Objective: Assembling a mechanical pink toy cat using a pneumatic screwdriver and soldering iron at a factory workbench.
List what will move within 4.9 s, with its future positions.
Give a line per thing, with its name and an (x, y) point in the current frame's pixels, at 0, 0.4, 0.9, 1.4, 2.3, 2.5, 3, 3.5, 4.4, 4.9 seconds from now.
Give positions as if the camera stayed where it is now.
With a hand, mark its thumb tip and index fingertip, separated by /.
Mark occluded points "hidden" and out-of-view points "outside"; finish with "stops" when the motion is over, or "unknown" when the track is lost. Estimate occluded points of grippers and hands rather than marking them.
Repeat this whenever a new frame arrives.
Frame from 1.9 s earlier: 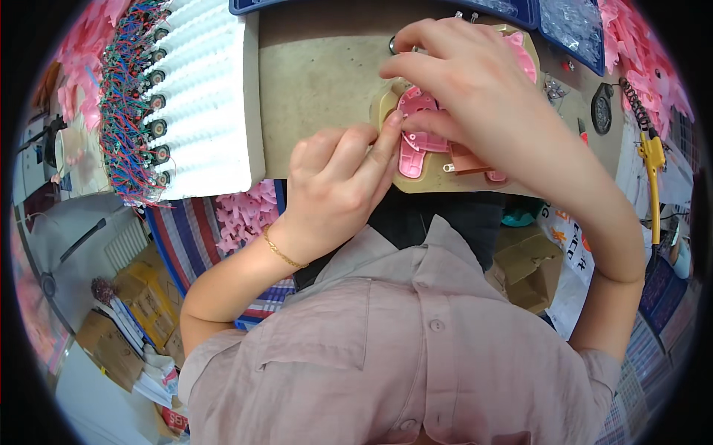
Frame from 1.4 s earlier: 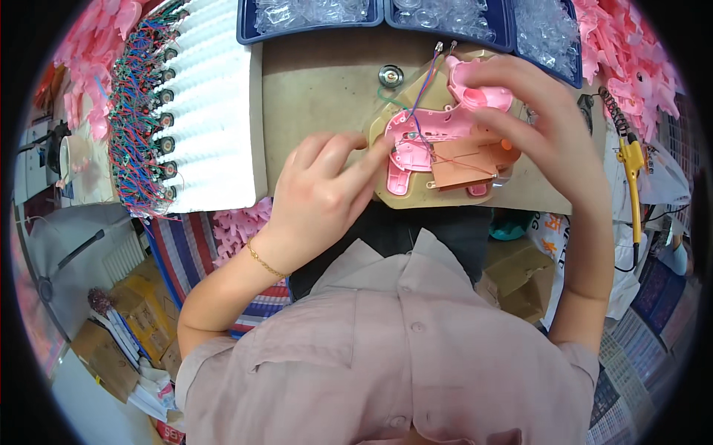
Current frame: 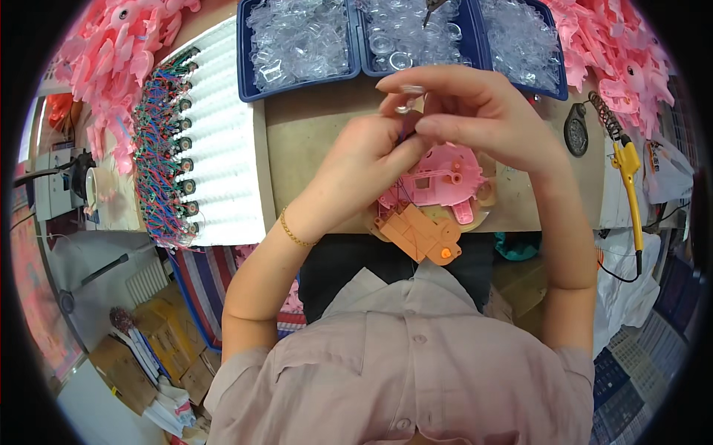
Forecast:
orange-brown gearbox module: (419, 233) (419, 233) (419, 233) (419, 233) (419, 233) (419, 233) (423, 226) (422, 185) (443, 175) (438, 177)
colored wire harness with LEDs: (403, 128) (391, 140) (391, 141) (392, 134) (426, 136) (429, 130) (404, 107) (394, 127) stops
left hand: (427, 142)/(423, 138) (405, 133)/(412, 127) (399, 124)/(413, 126) (411, 151)/(418, 124) (418, 150)/(413, 138) (425, 143)/(420, 132) (400, 122)/(388, 122) (372, 215)/(388, 191) (407, 191)/(418, 158) (382, 161)/(370, 149)
right hand: (421, 122)/(395, 100) (442, 128)/(446, 126) (462, 131)/(461, 119) (475, 189)/(466, 180) (437, 174)/(431, 162) (436, 169)/(432, 159) (443, 255)/(445, 199) (456, 202)/(433, 155) (471, 197)/(477, 150) (471, 132)/(464, 113)

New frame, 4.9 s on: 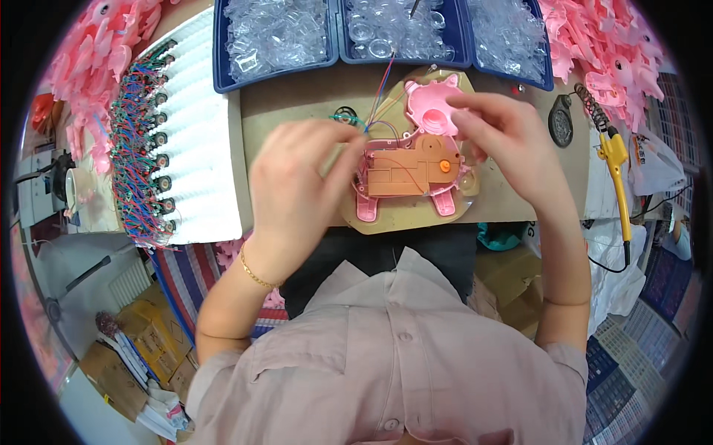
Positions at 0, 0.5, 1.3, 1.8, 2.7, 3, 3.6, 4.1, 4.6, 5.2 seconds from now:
colored wire harness with LEDs: (371, 118) (412, 166) (398, 141) (397, 141) (443, 179) (471, 190) (417, 165) (427, 168) (409, 168) (409, 174)
small round speaker: (345, 117) (391, 99) (429, 125) (436, 121) stops
left hand: (361, 152)/(348, 139) (381, 173)/(399, 151) (388, 152)/(385, 141) (385, 145)/(384, 139) (407, 188)/(419, 153) (437, 180)/(449, 164) (395, 194)/(411, 174) (411, 211)/(430, 189) (407, 216)/(432, 194) unknown
right hand: (455, 121)/(448, 101) (437, 88)/(422, 77) (443, 124)/(436, 110) (448, 124)/(439, 114) (481, 202)/(480, 194) (485, 207)/(488, 201) (479, 197)/(483, 191) (467, 160)/(471, 152) (464, 176)/(464, 166) (474, 194)/(466, 173)

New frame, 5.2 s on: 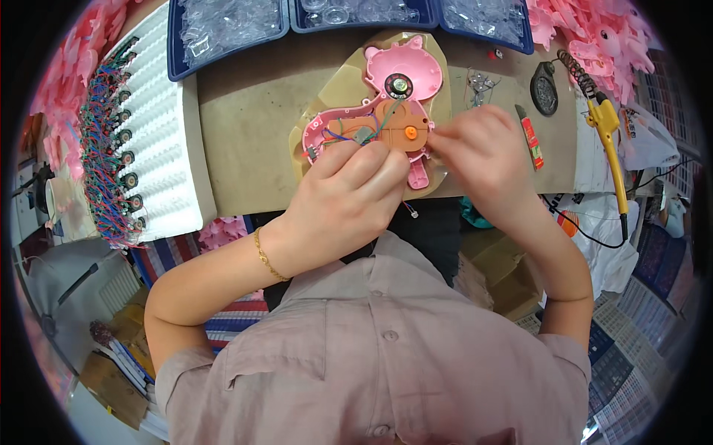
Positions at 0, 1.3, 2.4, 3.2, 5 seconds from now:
pink toy upper shell with legs: hidden hidden (134, 37) (317, 100) (336, 106)
right hand: (448, 159)/(437, 136) (447, 36)/(449, 29) (495, 115)/(458, 69) (460, 78)/(401, 66) (363, 154)/(366, 143)

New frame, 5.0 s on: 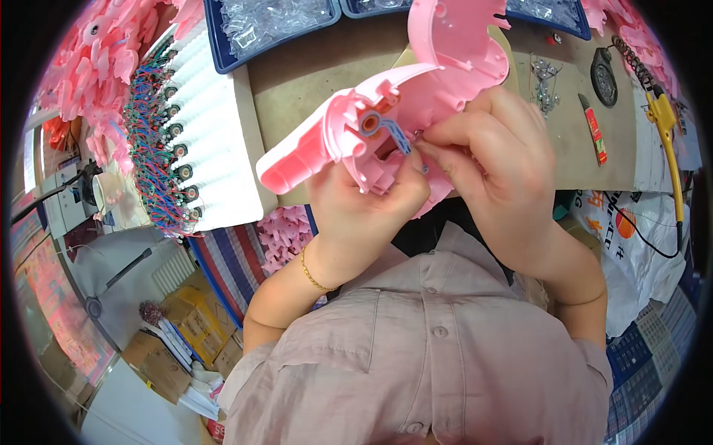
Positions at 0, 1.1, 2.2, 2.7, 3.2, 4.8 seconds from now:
pink toy upper shell with legs: (407, 98) (493, 102) (421, 116) (455, 97) (471, 98) (477, 92)
left hand: (417, 158)/(398, 130) (433, 166)/(439, 127) (381, 179)/(374, 150) (446, 159)/(459, 47) (433, 159)/(472, 91) (512, 146)/(504, 70)
right hand: (436, 148)/(441, 138) (505, 128)/(452, 77) (471, 148)/(409, 97) (484, 125)/(484, 84) (489, 195)/(479, 208) unknown

